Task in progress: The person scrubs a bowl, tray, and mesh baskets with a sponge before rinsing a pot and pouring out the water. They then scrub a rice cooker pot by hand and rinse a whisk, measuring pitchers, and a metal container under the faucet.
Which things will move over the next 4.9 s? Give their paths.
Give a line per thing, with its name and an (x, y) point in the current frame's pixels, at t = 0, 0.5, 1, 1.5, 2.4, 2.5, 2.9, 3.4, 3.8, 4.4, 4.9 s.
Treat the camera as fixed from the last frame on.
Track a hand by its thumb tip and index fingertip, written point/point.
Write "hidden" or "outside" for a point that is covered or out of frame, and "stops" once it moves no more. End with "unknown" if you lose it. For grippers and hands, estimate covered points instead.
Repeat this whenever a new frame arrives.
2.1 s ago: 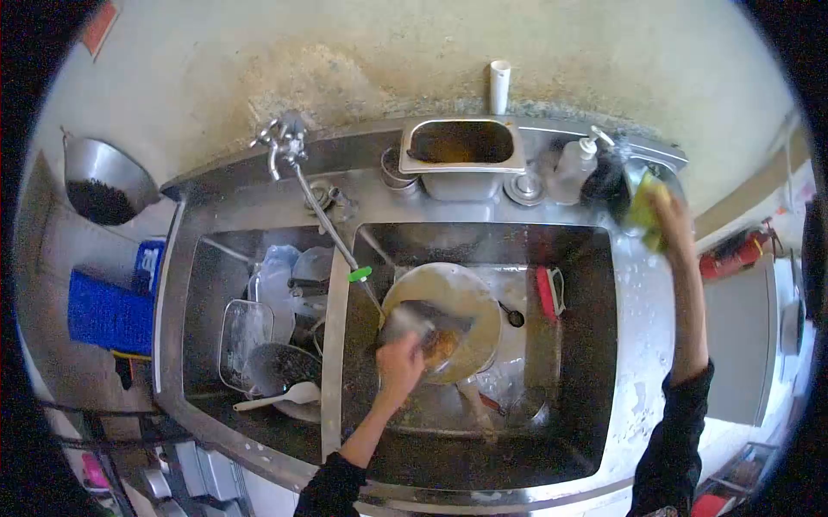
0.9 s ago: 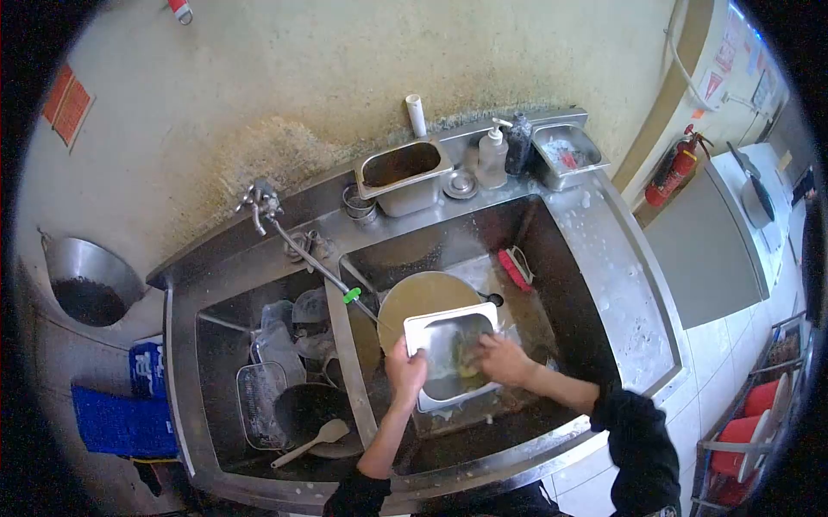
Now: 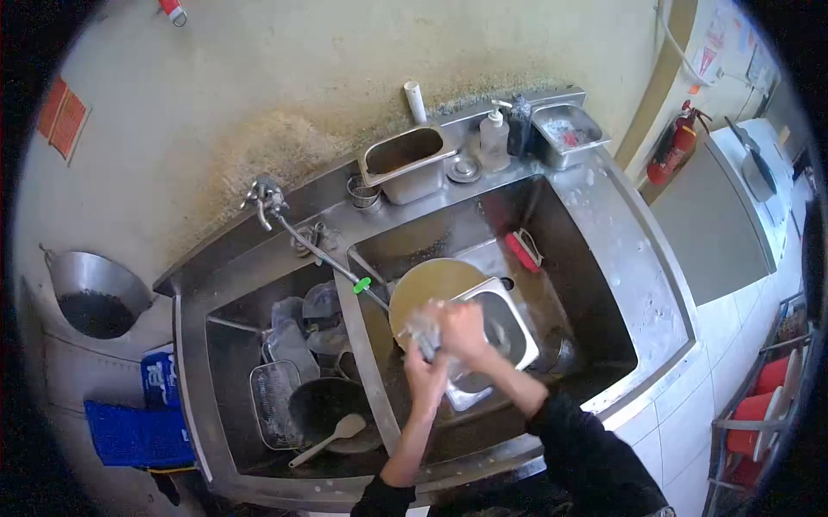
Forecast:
square steel food container: (484, 343) (481, 352) (485, 338) (467, 334) (454, 375) (403, 352) (346, 395) (302, 412) (339, 416) stops
yellow-green sponge: (427, 326) (467, 335) (494, 295) (459, 369) (452, 312) (461, 333) (395, 355) hidden hidden hidden hidden
small black ladle: (506, 283) (506, 283) (506, 283) (506, 283) (506, 283) (506, 283) (506, 283) (496, 280) (455, 322) (438, 330) (425, 337)
left hand: (439, 349)/(430, 331) (450, 362)/(444, 347) (486, 353)/(467, 338) (435, 338)/(430, 320) (423, 369)/(426, 372) (378, 362)/(386, 362) (293, 417)/(313, 400) (329, 409)/(320, 411) (418, 338)/(413, 333) (421, 328)/(432, 336) (412, 329)/(429, 330)
right hand: (429, 314)/(436, 316) (471, 337)/(477, 326) (477, 284)/(473, 282) (464, 379)/(454, 355) (450, 325)/(458, 309) (405, 360)/(409, 331) (390, 385)/(386, 360) (497, 280)/(501, 275) (464, 319)/(464, 314) (435, 337)/(431, 334) (433, 337)/(426, 331)

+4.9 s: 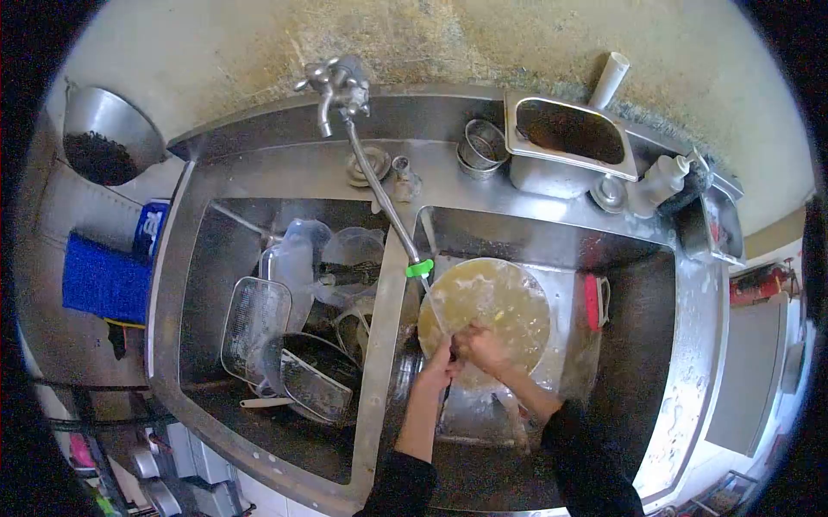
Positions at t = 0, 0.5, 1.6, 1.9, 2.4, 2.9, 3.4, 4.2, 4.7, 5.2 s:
yellow-green sponge: hidden (474, 351) (608, 412) (581, 347) (453, 309) (452, 340) (524, 343) (708, 217) stops
small black ladle: (454, 349) (452, 332) hidden hidden hidden hidden hidden hidden hidden hidden
mesh strainer basket with wooden handle: hidden hidden (581, 446) (593, 383) (455, 332) (446, 337) (467, 309) (480, 346) (475, 307) (426, 347)
frying pan with yellow residue: (484, 319) (484, 319) (484, 319) (484, 319) (484, 319) (484, 319) (484, 319) (484, 319) (489, 323) (518, 346)
left hand: (446, 333)/(463, 344) (436, 309)/(446, 307) (512, 463)/(532, 433) (550, 438)/(549, 412) (452, 358)/(461, 367) (416, 353)/(434, 368) (436, 325)/(447, 347) (435, 363)/(435, 374) (449, 305)/(451, 315) (374, 446)/(380, 426)
right hand: (463, 356)/(460, 344) (470, 364)/(477, 358) (580, 440)/(582, 435) (596, 383)/(587, 362) (456, 315)/(444, 307) (467, 331)/(450, 333) (549, 351)/(551, 333) (423, 282)/(419, 296) (509, 379)/(503, 394) (544, 412)/(546, 406)

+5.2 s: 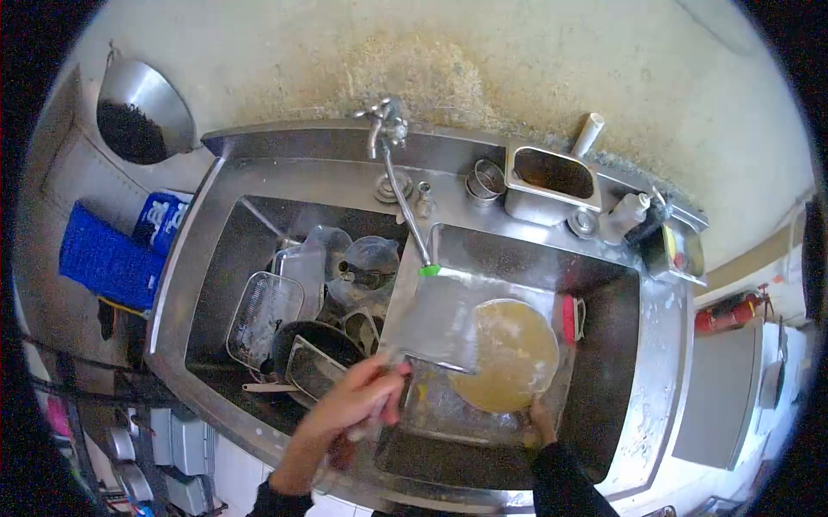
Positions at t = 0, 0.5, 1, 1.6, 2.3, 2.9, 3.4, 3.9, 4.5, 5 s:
mesh strainer basket with wooden handle: (435, 326) (250, 307) (259, 310) (267, 324) (277, 314) stops
frying pan with yellow residue: (502, 354) (516, 357) (525, 350) (530, 343) (544, 348) stops
rice cooker pot with red rice: (772, 385) (772, 385) (772, 385) (772, 385) (772, 385) (772, 385) (772, 385) (764, 395) (702, 440) (456, 389)
left hand: (402, 382)/(405, 372) (251, 348)/(248, 339) (263, 355)/(256, 342) (260, 353)/(255, 339) (436, 350)/(437, 340) (552, 334)/(549, 321) unknown
right hand: (524, 412)/(526, 408) (529, 376)/(535, 376) (478, 315)/(486, 313) (470, 350)/(472, 341) (442, 314)/(435, 323) (684, 476)/(687, 462) unknown

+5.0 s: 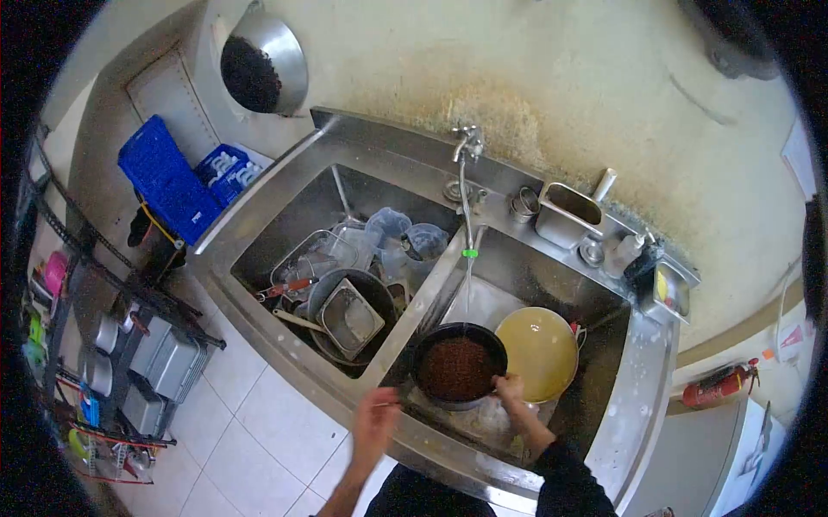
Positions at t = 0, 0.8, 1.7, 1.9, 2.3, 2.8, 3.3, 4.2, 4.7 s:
frying pan with yellow residue: (534, 354) (532, 358) (550, 361) (561, 375) (565, 349) (659, 388) (643, 397) (644, 390) (644, 390)
rice cooker pot with red rice: (459, 366) (444, 379) (452, 374) (451, 378) (450, 376) (469, 360) (478, 353) (479, 346) (478, 345)
left hand: (394, 412)/(388, 393) (426, 390)/(412, 393) (432, 383)/(403, 382) (429, 384)/(405, 388) (430, 388)/(418, 394) (446, 376)/(434, 382) (444, 355)/(427, 348) (447, 338)/(444, 323) (468, 332)/(471, 334)
right hand: (497, 380)/(497, 382) (537, 405)/(535, 411) (573, 401)/(574, 410) (588, 414)/(593, 413) (611, 446)/(621, 418) (642, 482)/(640, 476) (612, 477)/(609, 479) (462, 353)/(469, 341) (463, 337)/(459, 334)

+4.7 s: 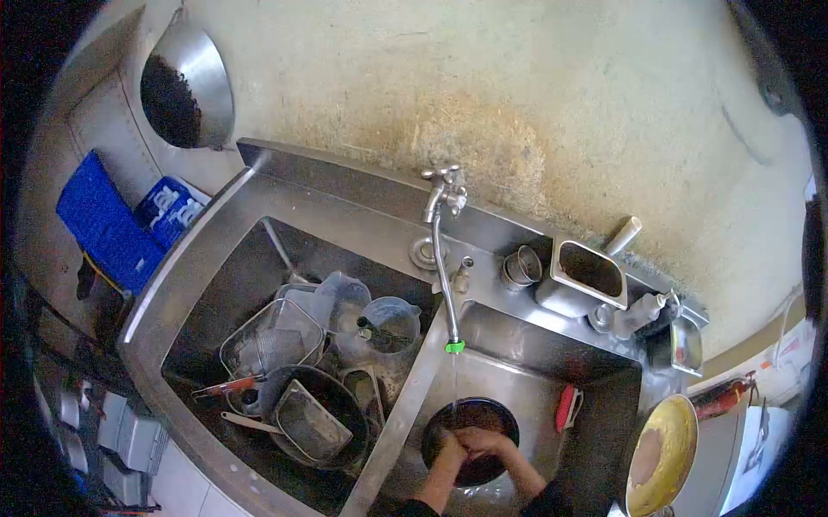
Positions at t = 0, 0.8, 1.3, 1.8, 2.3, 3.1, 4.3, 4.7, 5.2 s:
left hand: (456, 419)/(458, 418) (434, 430)/(424, 417) (429, 441)/(421, 428) (421, 450)/(409, 439) (417, 446)/(409, 441) (420, 437)/(412, 426) (420, 443)/(410, 430) (420, 447)/(411, 430) (447, 431)/(436, 431)
right hand: (453, 434)/(447, 428) (474, 306)/(476, 295) (455, 426)/(470, 423) (455, 444)/(460, 430) (449, 436)/(462, 425) (436, 435)/(446, 426) (456, 436)/(467, 433) (450, 445)/(454, 439) (455, 437)/(442, 432)

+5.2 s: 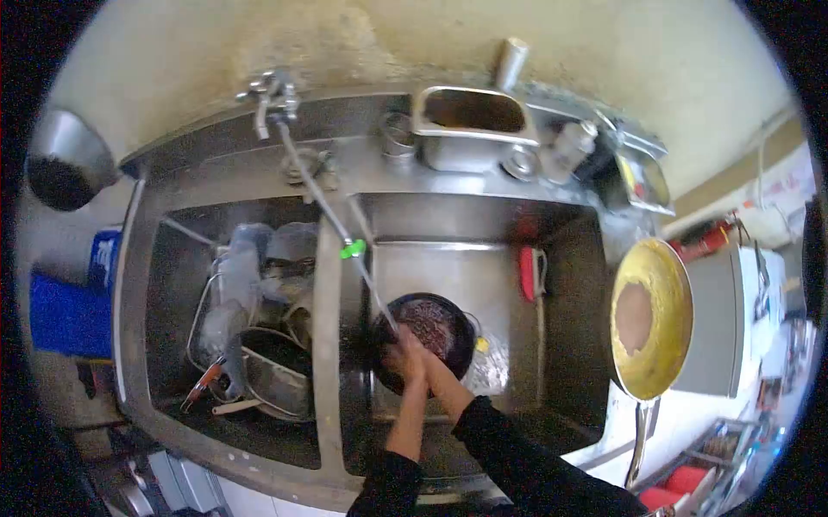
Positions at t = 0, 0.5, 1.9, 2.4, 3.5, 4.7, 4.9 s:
rice cooker pot with red rice: (423, 343) (422, 346) (423, 344) (448, 363) (498, 390) (439, 358) (437, 358)
small yellow food scrap: (481, 345) (481, 345) (481, 345) (481, 345) (481, 345) (467, 263) (499, 276)
left hand: (401, 339)/(394, 341) (411, 340)/(415, 335) (382, 331)/(367, 313) (400, 354)/(393, 341) (447, 384)/(443, 373) (396, 354)/(388, 338) (394, 357)/(388, 340)
right hand: (406, 344)/(394, 342) (478, 348)/(478, 337) (445, 389)/(435, 377) (491, 399)/(484, 397) (537, 426)/(529, 424) (473, 267)/(470, 261) (468, 275)/(464, 272)

